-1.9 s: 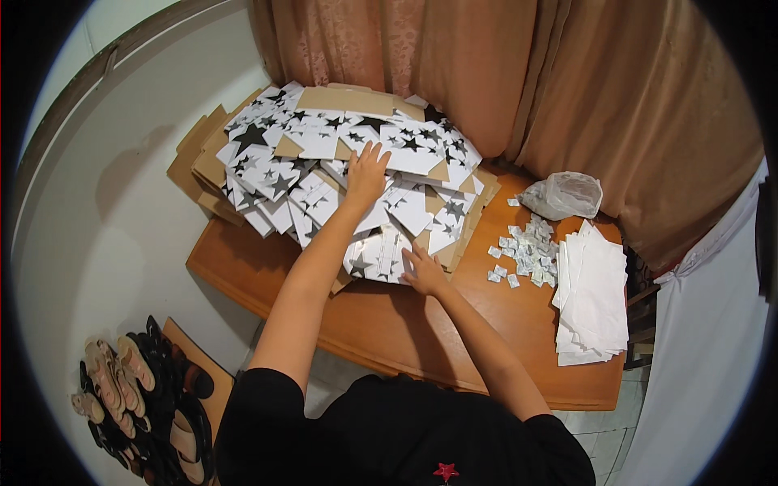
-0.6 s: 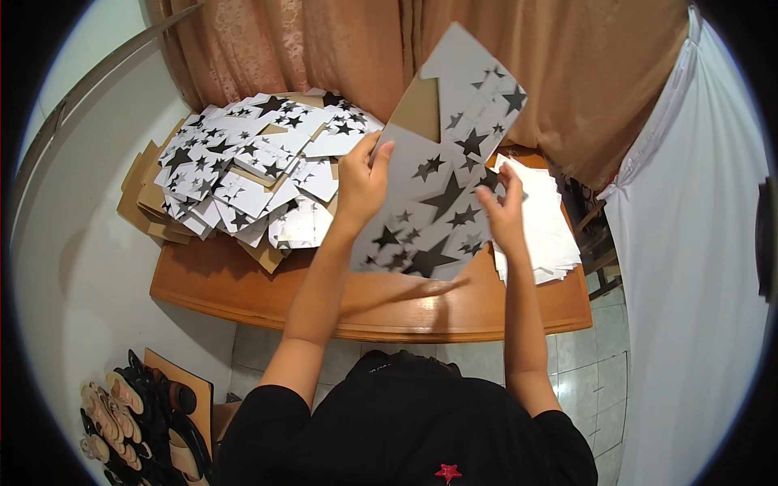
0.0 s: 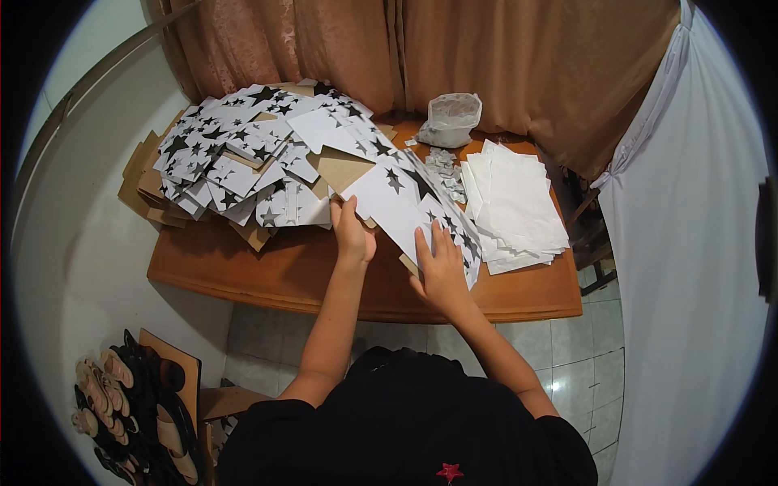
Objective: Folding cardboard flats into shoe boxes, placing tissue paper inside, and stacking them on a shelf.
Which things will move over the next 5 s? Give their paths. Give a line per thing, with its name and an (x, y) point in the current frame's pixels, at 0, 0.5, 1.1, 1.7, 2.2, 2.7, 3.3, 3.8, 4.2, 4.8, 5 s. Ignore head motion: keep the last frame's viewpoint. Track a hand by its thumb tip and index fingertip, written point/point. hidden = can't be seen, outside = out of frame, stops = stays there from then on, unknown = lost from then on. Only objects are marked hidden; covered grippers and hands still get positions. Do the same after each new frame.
star-patterned cardboard shoe box: (391, 194) (377, 231) (390, 230) (377, 254) (403, 276) (401, 265) (404, 264) (405, 266) (404, 269) (406, 275) (407, 275)
left hand: (351, 195)/(350, 185) (331, 230)/(338, 224) (354, 245)/(360, 234) (334, 258)/(287, 230) (336, 278)/(329, 267) (337, 264)/(335, 255) (345, 254)/(341, 247) (385, 307)/(352, 239) (385, 311)/(372, 257) (408, 320)/(403, 281) (409, 320)/(401, 284)
right hand: (413, 273)/(421, 230) (403, 283)/(410, 256) (459, 220)/(463, 221) (420, 216)/(420, 217) (418, 241)/(418, 233) (448, 244)/(452, 195) (483, 261)/(488, 244) (470, 259)/(473, 238) (463, 286)/(460, 256) (495, 274)/(489, 276) (450, 284)/(455, 267)

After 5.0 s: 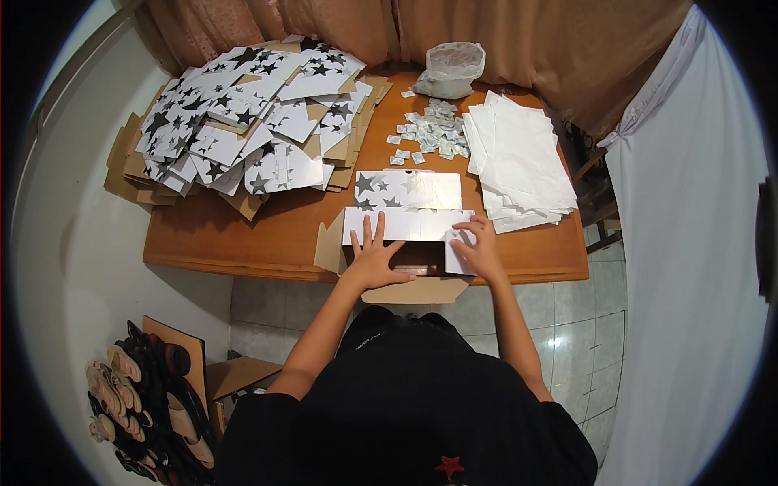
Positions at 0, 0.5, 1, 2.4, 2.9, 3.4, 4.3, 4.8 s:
star-patterned cardboard shoe box: (408, 236) (403, 233) (402, 231) (406, 230) (405, 230) (407, 188) (390, 196) (407, 200)
left hand: (412, 283)/(402, 244) (409, 281)/(400, 243) (369, 247)/(366, 243) (379, 245)/(345, 220) (362, 246)/(337, 234) (360, 222)/(332, 179) (452, 253)/(463, 243) (345, 214)/(342, 195)
right hand: (455, 245)/(460, 226) (439, 245)/(463, 205) (439, 242)/(461, 204) (440, 244)/(460, 209) (441, 243)/(462, 208) (468, 195)/(495, 172) (448, 199)/(444, 209) (464, 211)/(463, 211)

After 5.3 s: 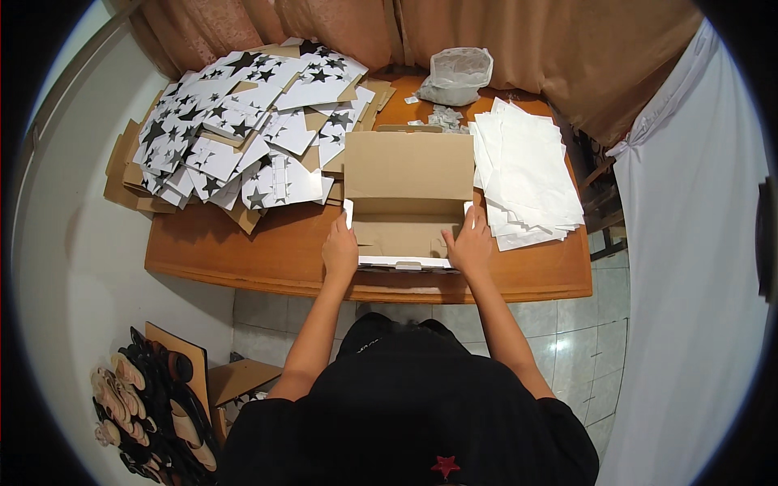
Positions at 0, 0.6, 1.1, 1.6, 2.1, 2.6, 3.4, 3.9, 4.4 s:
white tissue paper sheet: (528, 170) (530, 167) (540, 169) (501, 171) (409, 212) stops
small silica gel packet: hidden hidden hidden hidden hidden hidden hidden (485, 169) (417, 214)
left hand: (352, 230)/(344, 215) (452, 231)/(454, 207) (483, 211)/(493, 187) (464, 181)/(470, 174) (361, 236)/(370, 229) (391, 224)/(395, 213) (418, 217)/(420, 189) (413, 216)/(415, 190) (390, 259)/(392, 240)
right hand: (452, 229)/(474, 210) (501, 208)/(506, 198) (518, 190)/(520, 191) (473, 235)/(483, 210) (429, 275)/(424, 264) (449, 227)/(459, 214) (460, 174)/(460, 170) (484, 163)/(488, 152) (425, 214)/(423, 207)

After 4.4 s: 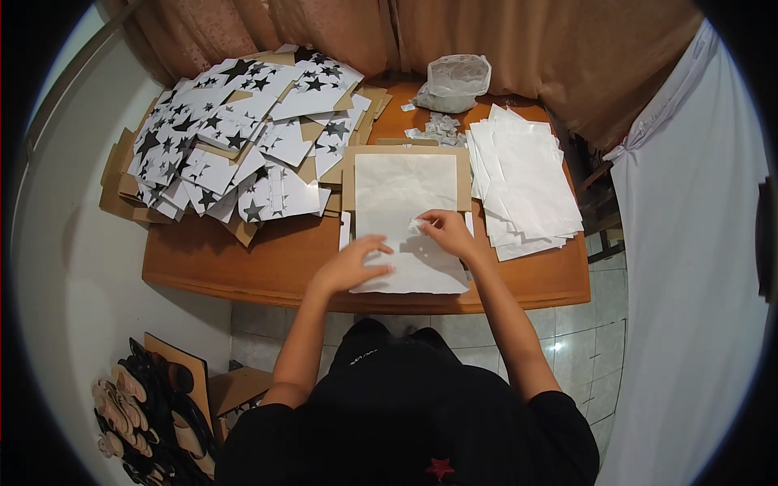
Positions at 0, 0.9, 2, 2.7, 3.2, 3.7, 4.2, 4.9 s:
star-patterned cardboard shoe box: (406, 221) (406, 221) (406, 221) (405, 221) (403, 244) (402, 236) stops
white tissue paper sheet: (407, 224) (406, 231) (407, 245) (404, 246) hidden hidden hidden hidden
left hand: (389, 273)/(390, 254) (394, 236)/(397, 228) (399, 247)/(401, 229) (394, 250)/(393, 236) (384, 279)/(369, 262) (398, 285)/(389, 268) (390, 287)/(391, 274) (378, 260)/(372, 249)
right hand: (423, 225)/(421, 218) (427, 236)/(427, 234) (429, 249)/(432, 245) (487, 168)/(478, 168) (458, 253)/(462, 246) (432, 266)/(436, 251) stops

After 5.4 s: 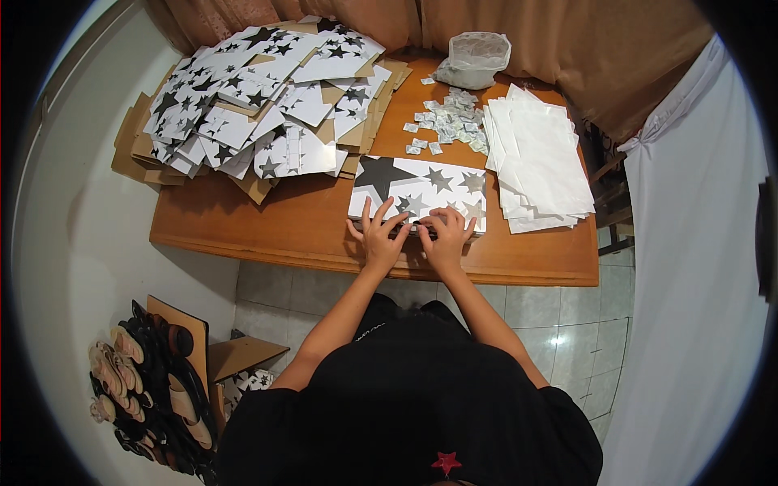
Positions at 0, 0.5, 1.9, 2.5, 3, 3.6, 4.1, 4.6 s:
star-patterned cardboard shoe box: (418, 196) (419, 196) (281, 322) outside outside hidden hidden hidden
left hand: (410, 228)/(408, 218) (411, 228)/(408, 220) (322, 377)/(293, 348) outside (258, 485)/outside outside unknown
right hand: (420, 229)/(424, 224) (418, 225)/(424, 221) (355, 379)/(340, 315) outside/(205, 478) (235, 476)/(194, 473) outside unknown

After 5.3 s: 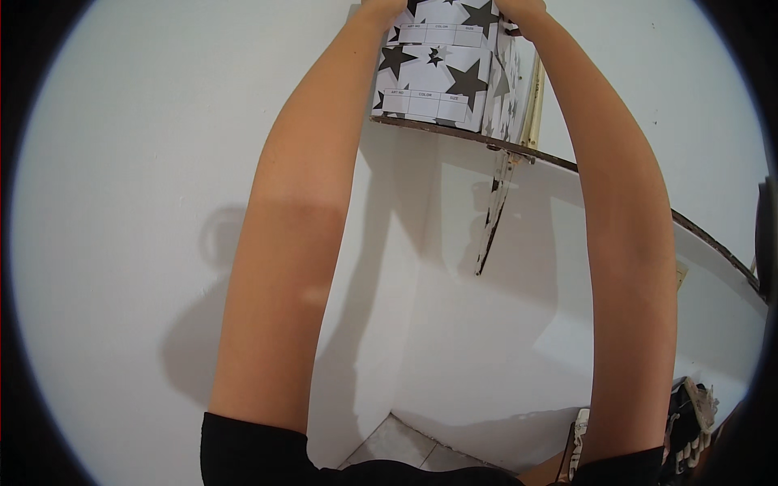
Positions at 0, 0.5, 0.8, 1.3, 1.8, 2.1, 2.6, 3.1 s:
left hand: outside outside/(413, 3) outside outside unknown
right hand: outside outside/(504, 0) outside/(478, 22) (555, 89)/(596, 65) unknown

